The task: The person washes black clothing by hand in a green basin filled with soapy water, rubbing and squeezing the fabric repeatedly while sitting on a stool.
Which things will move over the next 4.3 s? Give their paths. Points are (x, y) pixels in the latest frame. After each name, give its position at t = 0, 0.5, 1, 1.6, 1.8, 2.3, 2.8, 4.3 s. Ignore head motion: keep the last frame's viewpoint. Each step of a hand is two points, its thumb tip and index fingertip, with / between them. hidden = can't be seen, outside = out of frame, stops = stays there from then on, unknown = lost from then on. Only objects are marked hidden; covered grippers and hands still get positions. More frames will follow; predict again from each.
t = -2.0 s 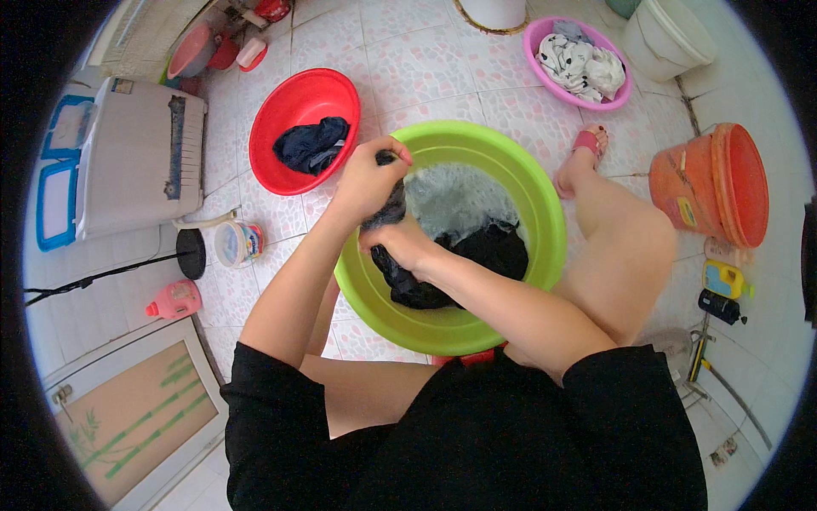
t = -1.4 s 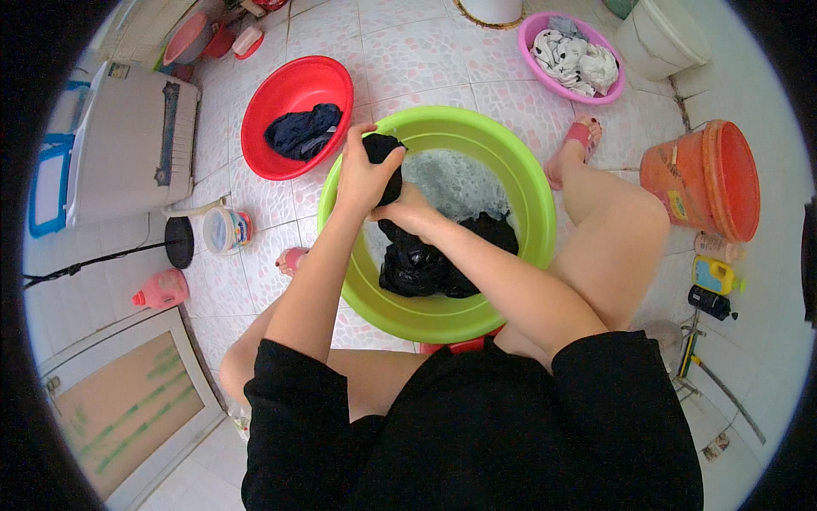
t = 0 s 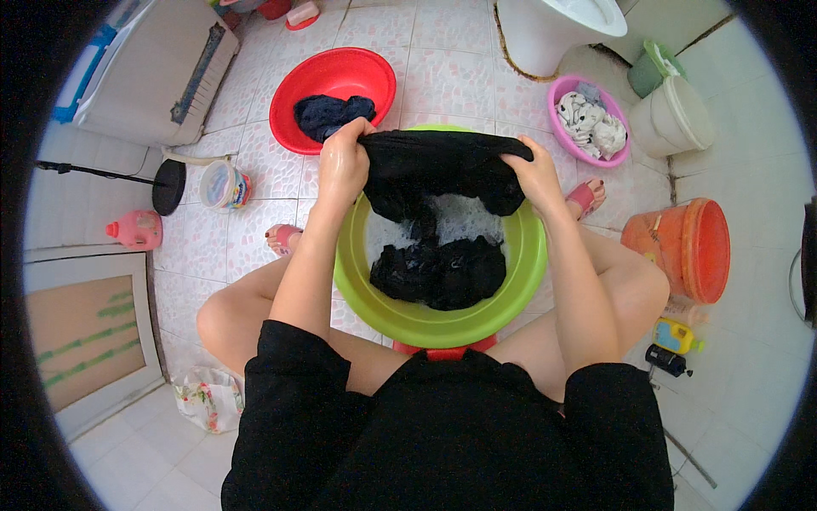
black garment: (440, 166) (496, 148) (415, 252) (423, 227) (430, 225) (410, 218) (415, 230) (412, 225)
left hand: (357, 144)/(370, 136) (390, 104)/(404, 95) (375, 274)/(383, 281) (407, 238)/(390, 216) (400, 224)/(380, 229) (398, 207)/(418, 208) (410, 219)/(422, 224) (401, 199)/(420, 200)
right hand: (502, 156)/(502, 151) (561, 143)/(566, 116) (427, 310)/(424, 281) (452, 238)/(454, 218) (457, 223)/(473, 208) (389, 244)/(398, 237) (394, 255)/(403, 251) (396, 252)/(406, 232)

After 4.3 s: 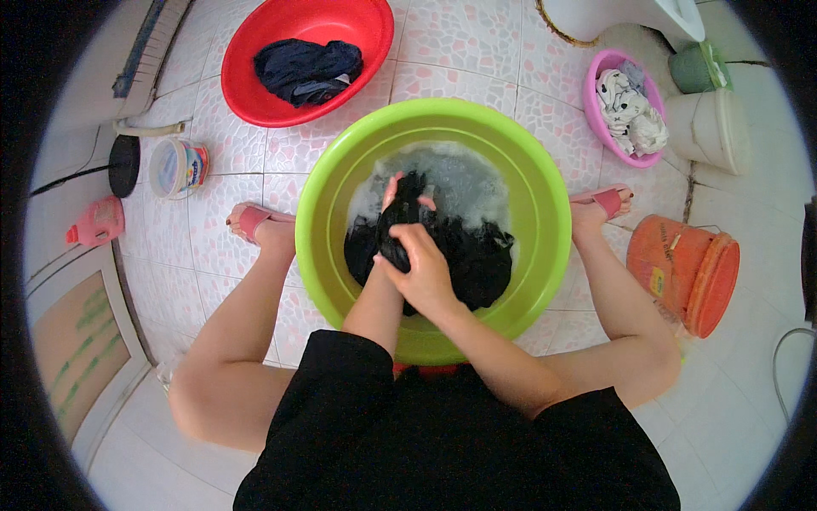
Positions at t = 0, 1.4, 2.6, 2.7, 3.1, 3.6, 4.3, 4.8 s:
black garment: (402, 217) (473, 242) (465, 246) (468, 250) (479, 288) (490, 243) (456, 194) (427, 231)
left hand: (389, 176)/(413, 177) (453, 216)/(472, 209) (485, 291)/(495, 262) (485, 293)/(498, 267) (467, 293)/(513, 287) (525, 254)/(508, 255) (484, 211)/(475, 206) (411, 234)/(405, 207)
right hand: (383, 260)/(396, 234) (475, 193)/(485, 192) (464, 192)/(452, 199) (465, 202)/(443, 201) (479, 199)/(460, 217) (436, 153)/(469, 192) (432, 138)/(436, 161) (456, 259)/(453, 227)

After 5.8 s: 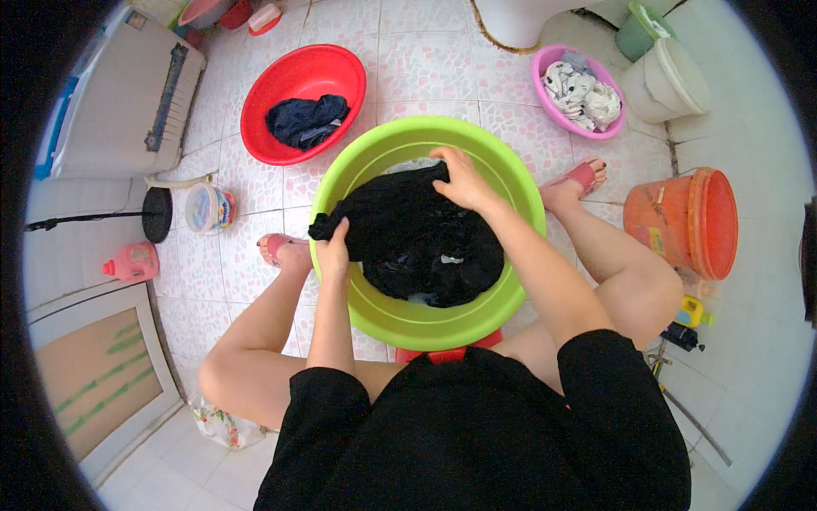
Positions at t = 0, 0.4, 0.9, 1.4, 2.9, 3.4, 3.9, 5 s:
black garment: (396, 211) (420, 213) (425, 218) (430, 210) (411, 227) (423, 220) (416, 207) (408, 213)
left hand: (346, 224)/(337, 216) (409, 241)/(414, 206) (411, 243)/(403, 226) (409, 248)/(409, 218) (390, 211)/(411, 212) (386, 213)/(394, 205) (403, 231)/(389, 200) (400, 229)/(391, 227)
right hand: (436, 185)/(437, 159) (428, 240)/(443, 205) (443, 236)/(445, 228) (455, 236)/(466, 204) (388, 265)/(400, 250) (455, 181)/(462, 179) (478, 188)/(480, 178) (449, 220)/(455, 199)

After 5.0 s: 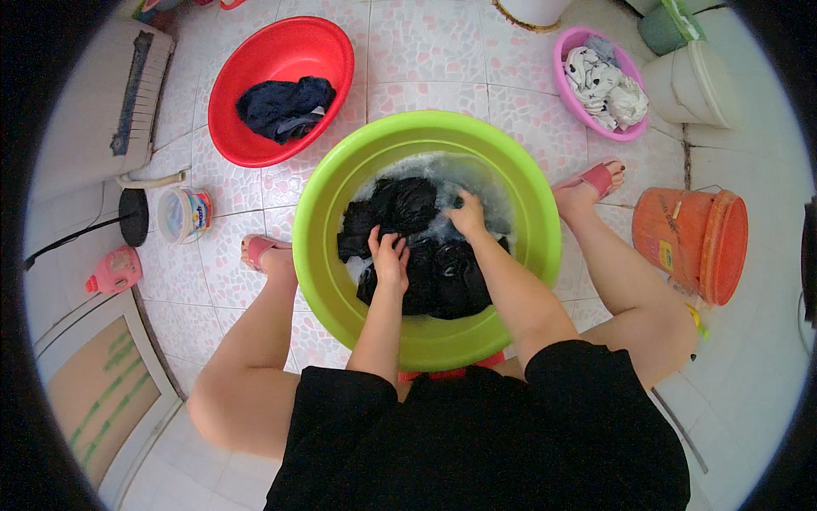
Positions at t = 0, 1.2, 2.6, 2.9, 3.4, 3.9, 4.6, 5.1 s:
black garment: (396, 211) (372, 251) (398, 259) (438, 239) (434, 256) (426, 245) (419, 277) (442, 272)
left hand: (388, 233)/(378, 227) (379, 222)/(400, 234) (391, 221)/(405, 232) (409, 219)/(436, 217) (411, 227)/(432, 224) (405, 247)/(373, 216) (374, 269)/(385, 237) (364, 267)/(414, 205)
right hand: (442, 216)/(449, 192) (374, 284)/(382, 280) (388, 307)/(393, 296) (441, 202)/(450, 201) (424, 224)/(432, 224) (444, 251)/(444, 224) (452, 280)/(439, 238) (465, 205)/(402, 204)

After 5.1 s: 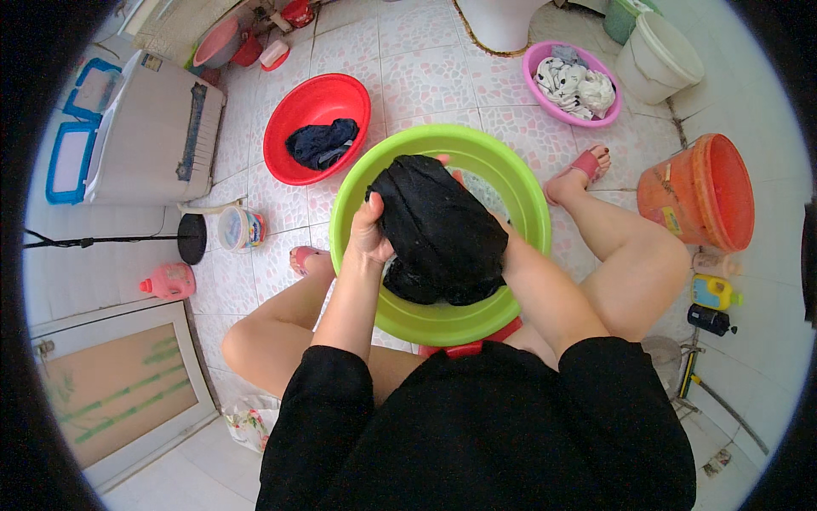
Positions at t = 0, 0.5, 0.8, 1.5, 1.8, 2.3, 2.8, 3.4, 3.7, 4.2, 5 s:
black garment: (434, 224) (395, 212) (383, 208) (401, 205) (396, 206) (415, 209) (414, 222) (432, 229) (441, 243) (434, 219) (411, 225)
left hand: (366, 198)/(405, 172) (402, 163)/(401, 156) (399, 169)/(392, 165) (401, 182)/(391, 169) (382, 182)/(370, 178) (364, 222)/(355, 205) (360, 241)/(359, 230) (432, 257)/(421, 226) (437, 269)/(427, 254) (420, 237)/(395, 233) (401, 245)/(386, 222)
right hand: (444, 172)/(404, 185) (390, 248)/(377, 236) (365, 246)/(363, 233) (378, 239)/(387, 212) (412, 245)/(426, 204) (457, 174)/(462, 163) (467, 193)/(471, 177) (445, 254)/(443, 229) (447, 248)/(454, 240) (462, 216)/(471, 190) (422, 225)/(423, 202)

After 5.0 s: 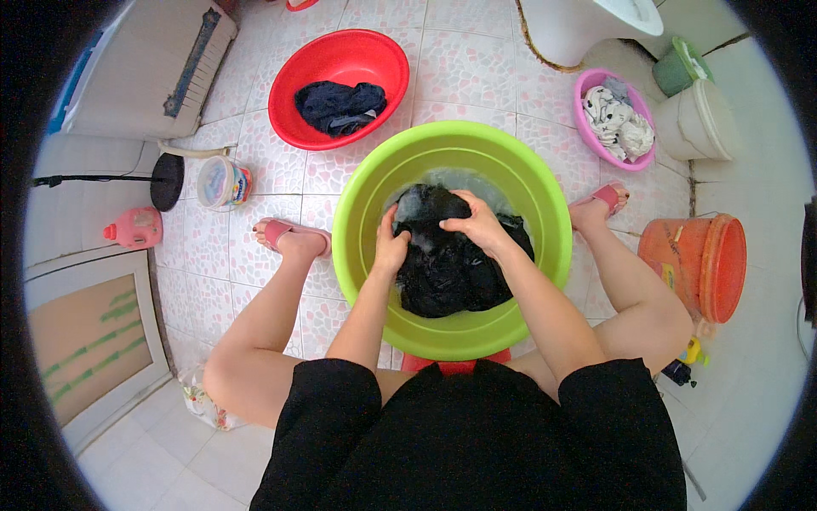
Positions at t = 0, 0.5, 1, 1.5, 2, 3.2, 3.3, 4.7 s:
black garment: (430, 220) (452, 209) (439, 216) (440, 230) (443, 213) (453, 227) (456, 227) (450, 209)
left hand: (412, 236)/(400, 207) (419, 249)/(417, 205) (377, 223)/(375, 215) (428, 240)/(416, 214) (415, 211)/(403, 207) (417, 211)/(414, 217) (416, 212)/(411, 215) (425, 220)/(417, 205)
right hand: (446, 225)/(451, 199) (480, 210)/(471, 175) (495, 212)/(497, 181) (442, 232)/(444, 205) (465, 208)/(469, 189) (481, 199)/(492, 194) (484, 201)/(494, 194) (467, 204)/(482, 194)

